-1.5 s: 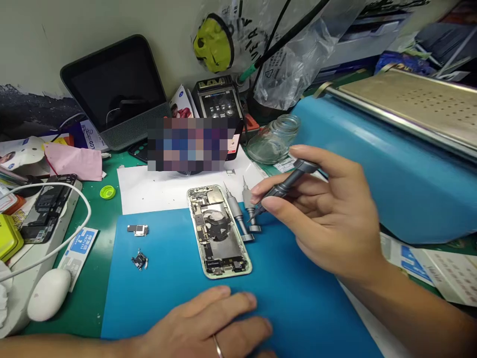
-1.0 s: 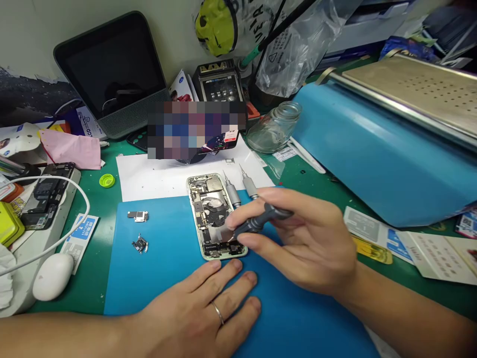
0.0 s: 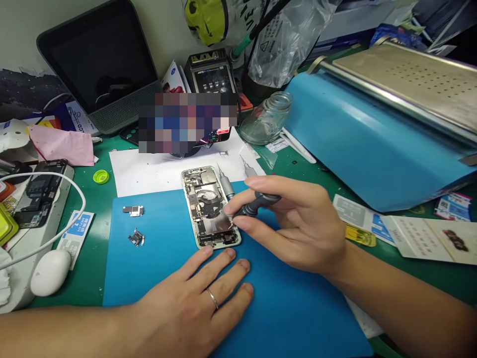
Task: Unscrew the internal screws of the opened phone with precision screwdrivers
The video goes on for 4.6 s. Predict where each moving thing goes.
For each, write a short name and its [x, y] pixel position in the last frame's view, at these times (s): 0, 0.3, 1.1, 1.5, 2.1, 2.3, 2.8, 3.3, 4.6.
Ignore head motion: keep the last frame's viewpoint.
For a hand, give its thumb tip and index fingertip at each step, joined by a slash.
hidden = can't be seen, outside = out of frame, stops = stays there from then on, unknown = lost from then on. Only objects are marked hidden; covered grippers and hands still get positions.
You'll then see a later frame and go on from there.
dark gray precision screwdriver: [246, 211] [240, 218] [233, 220] [231, 223] [230, 220] [228, 220] [222, 232] [226, 234] [223, 236]
right hand: [235, 219]/[239, 185] [228, 230]/[229, 200] [224, 229]/[222, 203] [222, 232]/[217, 208] [222, 230]/[221, 200] [221, 228]/[220, 199] [216, 237]/[208, 230] [220, 237]/[217, 229] [225, 240]/[214, 234]

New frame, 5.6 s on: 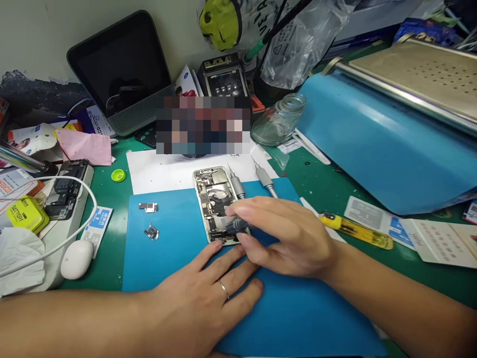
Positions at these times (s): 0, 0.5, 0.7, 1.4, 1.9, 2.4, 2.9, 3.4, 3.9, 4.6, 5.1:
dark gray precision screwdriver: [235, 227] [236, 224] [238, 222] [244, 215] [239, 220] [234, 225] [241, 216] [239, 215] [232, 222] stops
right hand: [240, 231]/[225, 214] [239, 230]/[229, 203] [244, 224]/[233, 200] [238, 224]/[246, 186] [239, 224]/[233, 194] [239, 231]/[233, 203] [239, 226]/[244, 189] [236, 228]/[241, 186] [230, 233]/[232, 201] [229, 228]/[222, 198] [231, 231]/[222, 202]

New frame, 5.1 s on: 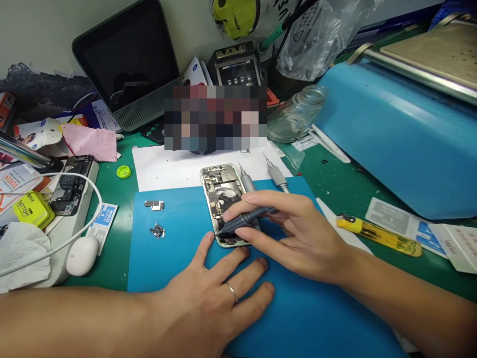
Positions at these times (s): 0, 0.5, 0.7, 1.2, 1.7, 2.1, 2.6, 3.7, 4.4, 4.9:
dark gray precision screwdriver: [242, 220] [240, 221] [241, 220] [240, 223] [238, 227] [238, 230] [238, 233] [240, 223] [243, 218] [241, 217]
left hand: outside/[274, 289] outside/[273, 287] outside/[273, 288] outside/[271, 286] [259, 336]/[270, 286] [254, 323]/[270, 286] [254, 323]/[270, 285] [257, 335]/[270, 286] outside/[273, 288] outside/[273, 287]
right hand: [241, 232]/[235, 201] [238, 232]/[231, 199] [238, 229]/[231, 196] [242, 232]/[233, 199] [239, 232]/[222, 219] [240, 235]/[223, 224] [242, 238]/[225, 220] [241, 230]/[225, 208] [242, 226]/[234, 198] [239, 228]/[233, 194]

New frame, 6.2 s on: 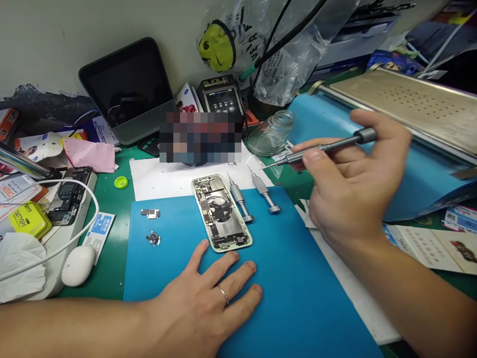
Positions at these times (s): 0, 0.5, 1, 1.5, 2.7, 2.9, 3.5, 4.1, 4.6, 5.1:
dark gray precision screwdriver: [317, 150] [274, 195] [240, 237] [232, 231] [218, 236] [221, 234] [223, 233] [225, 230] [224, 228] [231, 216]
right hand: [298, 153]/[339, 118] [255, 205]/[284, 161] [239, 241]/[238, 223] [229, 234]/[219, 229] [220, 239]/[208, 223] [220, 236]/[209, 221] [218, 238]/[211, 221] [222, 232]/[211, 213] [219, 235]/[212, 209] [226, 226]/[228, 190]

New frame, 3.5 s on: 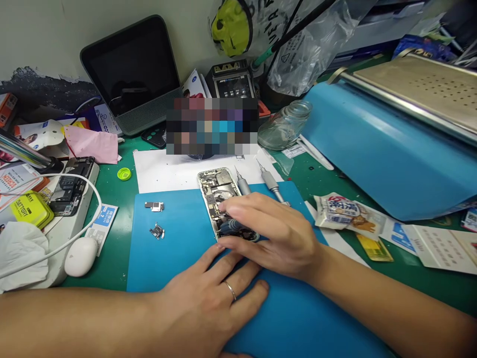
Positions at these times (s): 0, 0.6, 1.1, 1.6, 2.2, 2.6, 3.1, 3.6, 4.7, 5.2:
dark gray precision screwdriver: [233, 228] [235, 224] [234, 222] [242, 210] [234, 222] [235, 223] [227, 230] [233, 225] [240, 214] [230, 222]
right hand: [225, 232]/[222, 215] [229, 227]/[222, 206] [226, 229]/[224, 202] [234, 220]/[241, 182] [231, 228]/[222, 207] [232, 227]/[224, 204] [225, 235]/[218, 221] [229, 230]/[222, 208] [232, 225]/[240, 187] [224, 237]/[221, 199]

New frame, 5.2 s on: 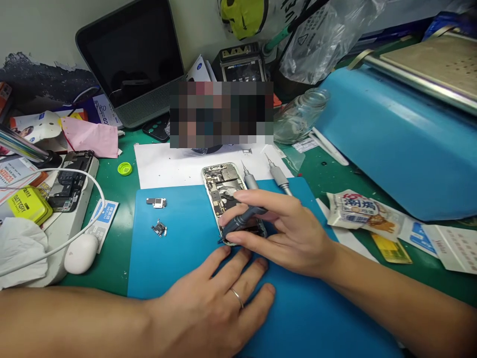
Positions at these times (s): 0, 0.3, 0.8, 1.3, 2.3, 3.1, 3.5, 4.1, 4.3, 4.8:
dark gray precision screwdriver: [238, 221] [240, 218] [246, 215] [242, 219] [254, 216] [255, 215] [270, 209] [311, 153] [288, 164] [267, 182]
right hand: [231, 235]/[229, 195] [230, 232]/[230, 191] [235, 228]/[241, 189] [234, 234]/[235, 193] [240, 230]/[251, 190] [242, 229]/[249, 190] [252, 220]/[291, 169] [304, 155]/[295, 156] [282, 167]/[267, 169] [290, 164]/[285, 168]

